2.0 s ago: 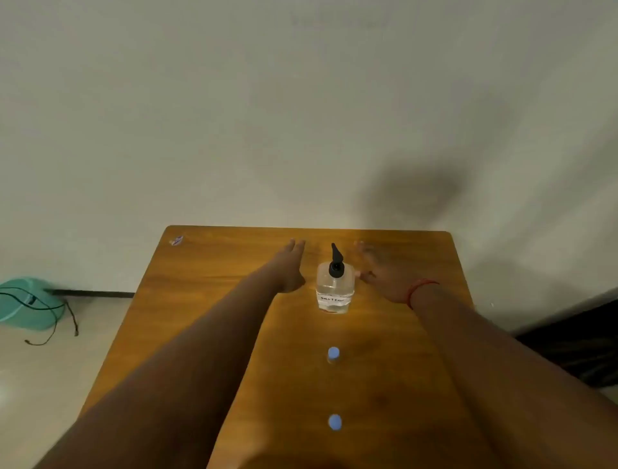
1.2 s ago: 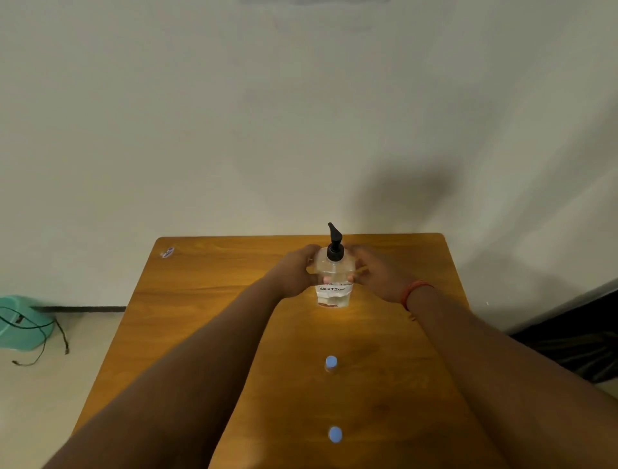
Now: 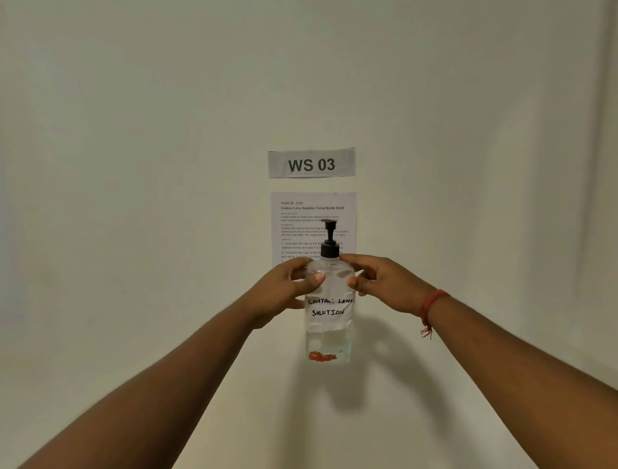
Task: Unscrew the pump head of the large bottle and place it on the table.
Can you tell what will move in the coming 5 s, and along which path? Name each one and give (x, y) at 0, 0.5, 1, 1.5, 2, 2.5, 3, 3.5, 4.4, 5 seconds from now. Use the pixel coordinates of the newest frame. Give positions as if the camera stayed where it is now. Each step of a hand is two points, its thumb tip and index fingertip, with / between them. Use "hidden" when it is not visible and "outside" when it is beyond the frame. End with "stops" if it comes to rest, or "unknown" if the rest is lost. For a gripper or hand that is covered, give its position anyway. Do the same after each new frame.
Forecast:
large clear solution bottle: (329, 311) (341, 307) (342, 311) stops
black pump head with tube: (330, 242) (337, 232) (337, 233) (341, 233) (338, 233) stops
left hand: (325, 273)/(325, 264) (334, 264)/(333, 257) (333, 266)/(334, 258) (335, 267)/(337, 259) (331, 267)/(332, 258) stops
right hand: (345, 279)/(336, 255) (332, 241)/(338, 237) (330, 240)/(331, 235) (334, 244)/(340, 232) (337, 240)/(349, 216) (339, 242)/(353, 218) (339, 241)/(355, 222) (338, 237)/(353, 215) (345, 235)/(350, 220) (344, 238)/(350, 221)

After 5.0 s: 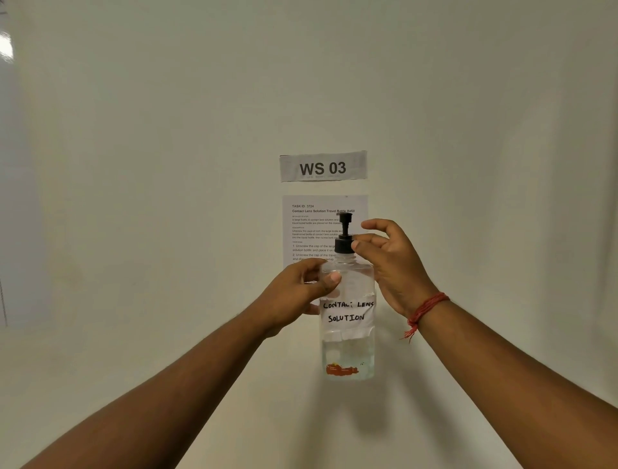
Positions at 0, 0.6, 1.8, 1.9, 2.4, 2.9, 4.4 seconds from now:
large clear solution bottle: (348, 318) (349, 318) (348, 321) (348, 322) (347, 323) (340, 335) (348, 450)
black pump head with tube: (345, 236) (346, 235) (346, 240) (346, 242) (347, 237) (372, 208) (422, 455)
left hand: (339, 271)/(339, 264) (340, 271)/(339, 264) (340, 275)/(340, 268) (339, 276)/(340, 269) (338, 278)/(339, 270) (334, 296)/(334, 285) (342, 438)/(338, 415)
right hand: (354, 242)/(360, 226) (355, 239)/(361, 224) (355, 242)/(361, 228) (350, 245)/(360, 230) (349, 245)/(348, 235) (372, 215)/(375, 206) (415, 456)/(426, 450)

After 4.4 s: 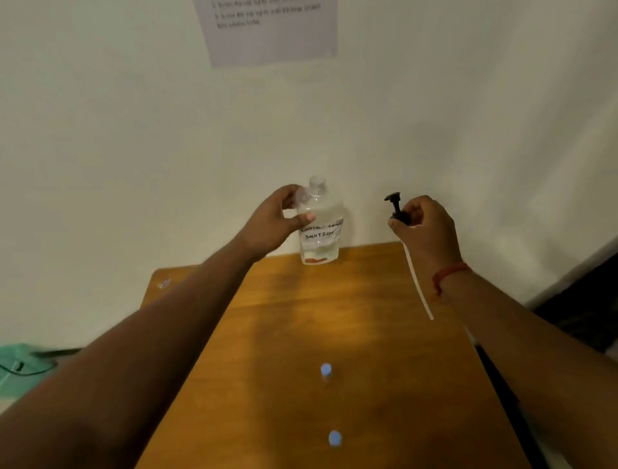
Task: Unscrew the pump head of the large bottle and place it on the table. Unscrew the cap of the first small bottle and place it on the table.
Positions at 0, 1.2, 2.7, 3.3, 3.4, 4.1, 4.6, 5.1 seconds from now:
large clear solution bottle: (320, 224) (329, 290) (310, 310) (310, 310) (310, 310) (310, 310) (310, 310) hidden
black pump head with tube: (401, 217) (415, 349) (406, 349) (409, 353) (409, 353) (409, 353) hidden hidden
small clear bottle: (326, 377) (326, 377) (326, 377) (326, 379) (326, 378) (322, 304) (292, 86) outside
small blue cap: (326, 368) (326, 368) (326, 368) (325, 371) (324, 370) (319, 281) (289, 13) outside
left hand: (312, 215)/(307, 194) (320, 293)/(315, 271) (303, 308)/(284, 277) (313, 387)/(313, 363) (317, 386)/(317, 362) (321, 292)/(328, 284) (288, 54)/(303, 57) outside
right hand: (391, 219)/(403, 213) (402, 348)/(416, 341) (395, 338)/(408, 333) (324, 379)/(322, 365) (325, 377)/(323, 365) (322, 277)/(318, 268) (306, 14)/(279, 4) outside

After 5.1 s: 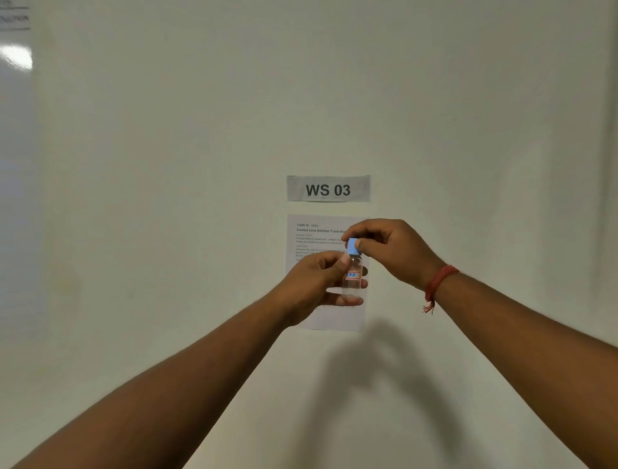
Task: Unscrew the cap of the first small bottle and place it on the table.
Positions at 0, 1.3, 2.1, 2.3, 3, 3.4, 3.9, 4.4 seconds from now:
small clear bottle: (352, 276) (362, 261) (357, 263) (354, 262) (354, 268) stops
small blue cap: (353, 247) (362, 232) (358, 233) (356, 232) (356, 239) stops
left hand: (349, 254)/(361, 262) (359, 236)/(376, 249) (354, 238)/(369, 248) (351, 238)/(368, 247) (351, 244)/(366, 255) stops
right hand: (357, 241)/(345, 238) (355, 222)/(355, 222) (356, 222)/(351, 223) (353, 216)/(351, 216) (355, 230)/(349, 228) stops

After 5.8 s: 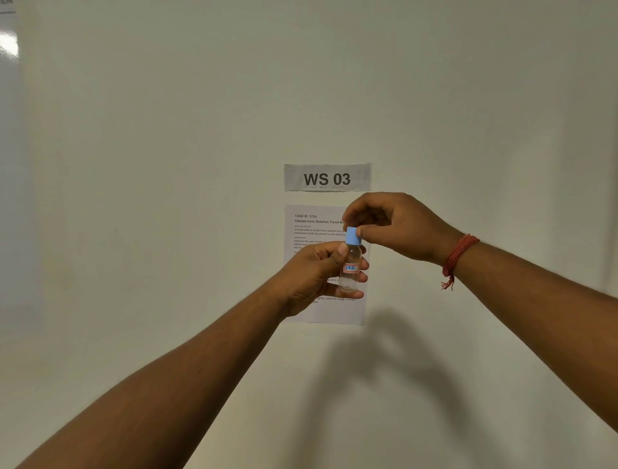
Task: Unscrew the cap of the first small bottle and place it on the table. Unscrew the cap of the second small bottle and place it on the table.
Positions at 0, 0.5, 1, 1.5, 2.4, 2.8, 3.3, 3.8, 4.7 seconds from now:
small clear bottle: (351, 269) (351, 268) (354, 271) (358, 280) outside outside outside outside outside
small blue cap: (353, 236) (353, 235) (357, 238) (367, 233) outside outside outside stops
left hand: (349, 243)/(363, 255) (350, 243)/(365, 254) (353, 246)/(368, 256) (357, 259)/(371, 264) outside outside outside outside outside
right hand: (358, 229)/(346, 220) (357, 228)/(343, 211) (361, 230)/(347, 211) (374, 227)/(362, 210) outside outside outside outside outside

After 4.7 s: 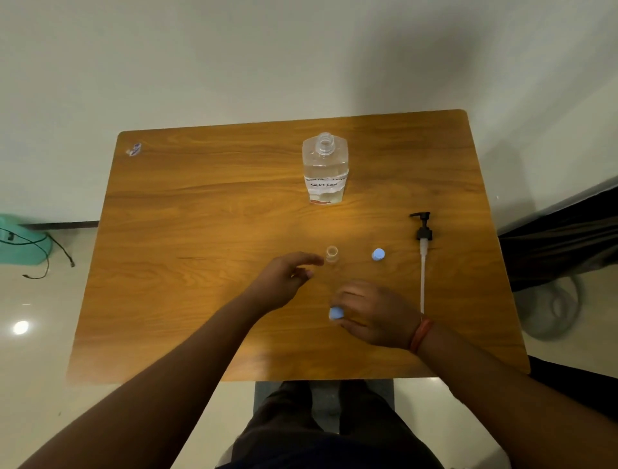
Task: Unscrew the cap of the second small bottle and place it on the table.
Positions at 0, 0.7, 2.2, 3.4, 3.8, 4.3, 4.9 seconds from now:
small clear bottle: (337, 317) outside hidden hidden hidden hidden hidden
small blue cap: (336, 313) outside hidden hidden hidden hidden hidden
left hand: (310, 271)/(321, 260) outside unknown
right hand: (337, 318)/(332, 306) outside unknown

